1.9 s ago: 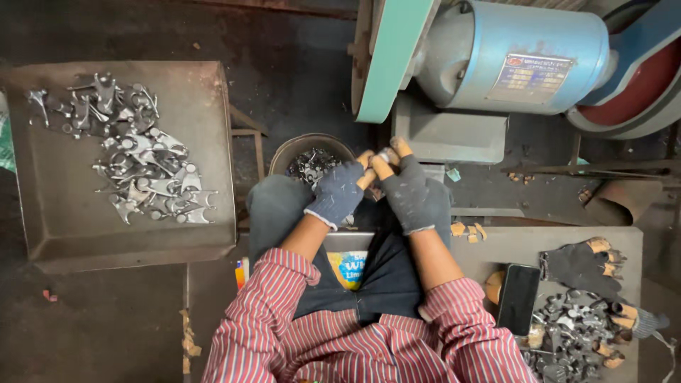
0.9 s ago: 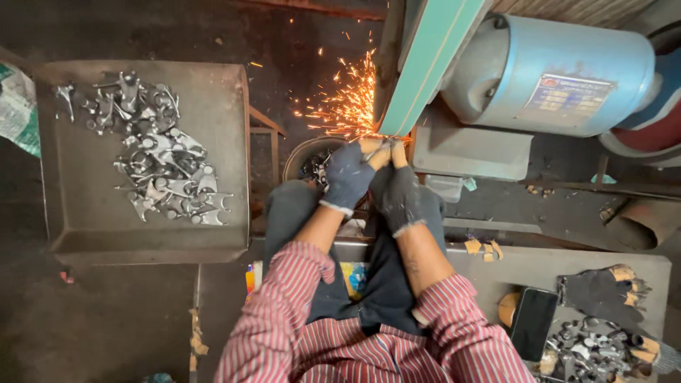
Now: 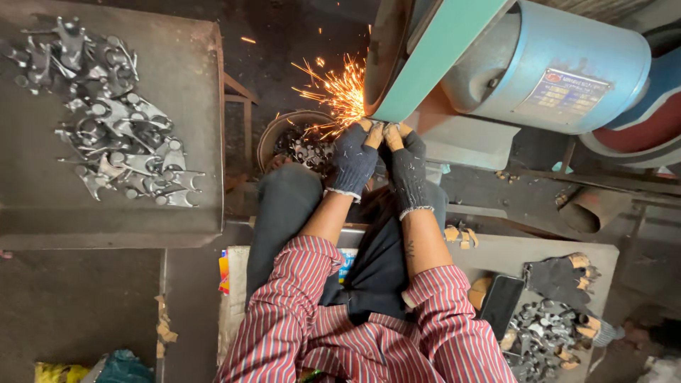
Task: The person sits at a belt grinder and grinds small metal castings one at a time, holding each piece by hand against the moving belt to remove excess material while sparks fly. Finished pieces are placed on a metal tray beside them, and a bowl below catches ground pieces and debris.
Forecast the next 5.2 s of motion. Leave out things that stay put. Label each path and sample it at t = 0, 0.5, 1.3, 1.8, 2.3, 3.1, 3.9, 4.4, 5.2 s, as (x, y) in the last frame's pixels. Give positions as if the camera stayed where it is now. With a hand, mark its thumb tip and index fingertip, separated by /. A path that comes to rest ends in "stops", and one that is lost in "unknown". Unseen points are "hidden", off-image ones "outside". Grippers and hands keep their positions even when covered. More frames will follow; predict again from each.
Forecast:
forked metal casting: (383, 124) (396, 128) (376, 136) (373, 135) (372, 193) (373, 148) (361, 125) (406, 119) hidden
forked metal casting: (184, 178) (184, 178) (184, 178) (184, 178) (184, 178) (184, 178) (184, 178) (184, 178) (209, 155)
left hand: (379, 126)/(379, 125) (395, 132)/(396, 128) (385, 138)/(391, 138) (373, 162)/(382, 135) (388, 221)/(385, 175) (372, 151)/(377, 143) (361, 126)/(361, 123) (407, 135)/(409, 133) (193, 158)/(187, 141)
right hand: (392, 126)/(384, 125) (406, 132)/(394, 131) (374, 148)/(370, 130) (363, 148)/(358, 149) (380, 187)/(355, 176) (364, 158)/(364, 139) (369, 124)/(361, 127) (420, 117)/(403, 115) (312, 206)/(316, 178)

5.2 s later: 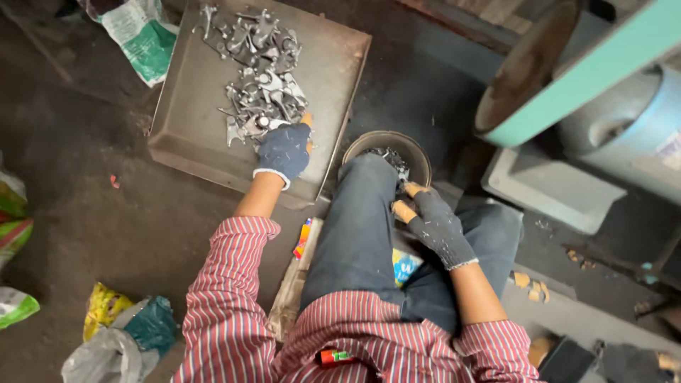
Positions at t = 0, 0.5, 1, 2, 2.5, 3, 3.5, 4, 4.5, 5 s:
forked metal casting: (328, 139) (347, 130) (471, 164) (488, 155) (484, 173) (475, 152) (481, 152) (471, 149) (488, 151) (501, 158)
left hand: (306, 142)/(306, 127) (335, 131)/(325, 103) (452, 175)/(445, 177) (480, 156)/(476, 155) (472, 184)/(471, 179) (466, 162)/(464, 156) (478, 160)/(482, 156) (463, 153)/(470, 146) (480, 155)/(477, 159) (495, 158)/(493, 157)
right hand: (398, 206)/(407, 185) (400, 204)/(405, 189) (467, 166)/(444, 167) (488, 158)/(474, 163) (479, 180)/(499, 166) (473, 158)/(471, 166) (486, 156)/(470, 150) (472, 153)/(467, 152) (490, 159)/(481, 155) (502, 170)/(488, 168)

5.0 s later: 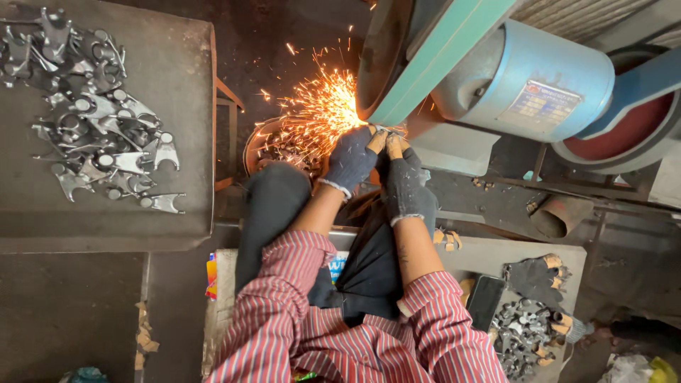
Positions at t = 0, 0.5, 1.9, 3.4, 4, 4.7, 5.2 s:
forked metal casting: (389, 131) (363, 174) (361, 142) (361, 135) (365, 164) (388, 134) (401, 126)
left hand: (385, 130)/(384, 129) (352, 187)/(346, 181) (368, 153)/(372, 140) (365, 150)/(370, 140) (371, 191)/(381, 161) (388, 146)/(383, 143) (371, 149)/(361, 136)
right hand: (395, 140)/(383, 139) (369, 189)/(380, 167) (353, 160)/(352, 136) (349, 136)/(344, 127) (365, 173)/(360, 156) (399, 141)/(390, 134) (416, 124)/(410, 117)

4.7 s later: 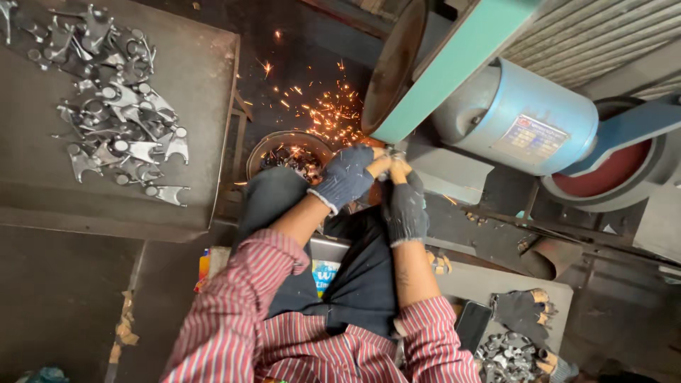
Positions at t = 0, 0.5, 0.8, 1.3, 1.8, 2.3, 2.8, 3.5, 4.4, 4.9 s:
forked metal casting: (389, 154) (402, 149) hidden hidden hidden hidden hidden hidden hidden hidden
forked metal casting: (167, 194) (167, 194) (147, 173) (333, 192) (366, 146) (387, 153) (399, 153) (369, 146) (374, 146) (376, 145)
left hand: (388, 165)/(384, 163) (372, 166)/(364, 154) (194, 184)/(192, 184) (329, 194)/(324, 178) (358, 150)/(356, 141) (376, 157)/(377, 156) (391, 162)/(394, 159) (360, 158)/(360, 148) (357, 153)/(365, 148) (370, 148)/(370, 148)
right hand: (399, 161)/(391, 155) (416, 148)/(411, 141) (334, 198)/(338, 183) (341, 191)/(336, 178) (364, 138)/(352, 133) (388, 155)/(374, 154) (405, 160)/(400, 151) (366, 150)/(362, 152) (366, 148)/(363, 147) (381, 152)/(373, 150)

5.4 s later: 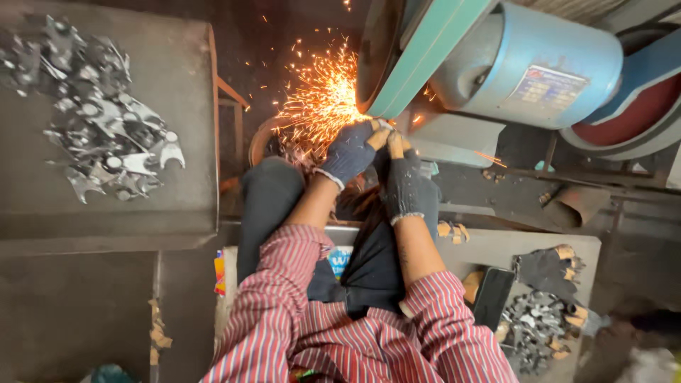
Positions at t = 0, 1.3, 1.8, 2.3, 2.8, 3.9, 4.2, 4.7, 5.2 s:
forked metal casting: (385, 126) (367, 140) (369, 188) (364, 129) (362, 138) (395, 120) (392, 124) hidden hidden
forked metal casting: (170, 150) (170, 150) (170, 150) (170, 150) (170, 150) (170, 150) (170, 150) (200, 138) (353, 175)
left hand: (385, 129)/(388, 128) (365, 149)/(380, 131) (385, 218)/(386, 169) (366, 134)/(372, 129) (371, 152)/(376, 136) (398, 134)/(402, 136) (349, 144)/(344, 128) (210, 141)/(196, 127) (354, 178)/(345, 166)
right hand: (386, 167)/(395, 133) (351, 156)/(356, 128) (370, 188)/(371, 164) (356, 144)/(357, 127) (356, 151)/(355, 135) (411, 114)/(394, 114) (410, 128)/(408, 119) (306, 198)/(308, 174) (366, 167)/(348, 167)

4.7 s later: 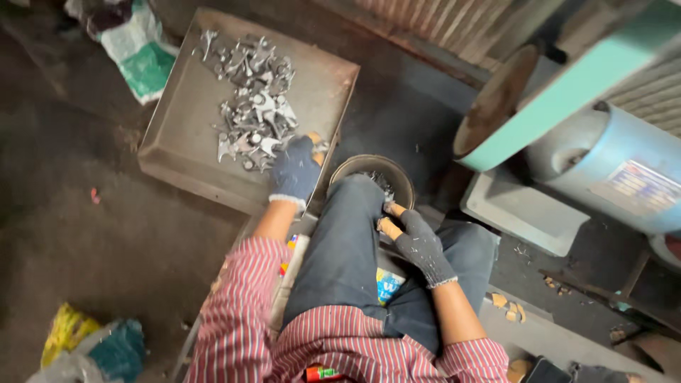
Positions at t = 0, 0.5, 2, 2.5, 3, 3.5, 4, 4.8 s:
forked metal casting: (320, 147) (432, 215) (463, 197) (447, 172) (456, 175) (457, 176) (466, 179) (452, 202)
left hand: (324, 153)/(319, 140) (432, 218)/(425, 207) (449, 209)/(442, 184) (439, 184)/(438, 176) (447, 181)/(443, 176) (447, 180)/(452, 175) (460, 184)/(458, 182) (441, 230)/(442, 201)
right hand: (382, 223)/(389, 205) (443, 214)/(426, 210) (468, 201)/(482, 188) (447, 175)/(439, 177) (464, 179)/(445, 171) (451, 177)/(447, 177) (470, 186)/(461, 182) (445, 218)/(456, 213)

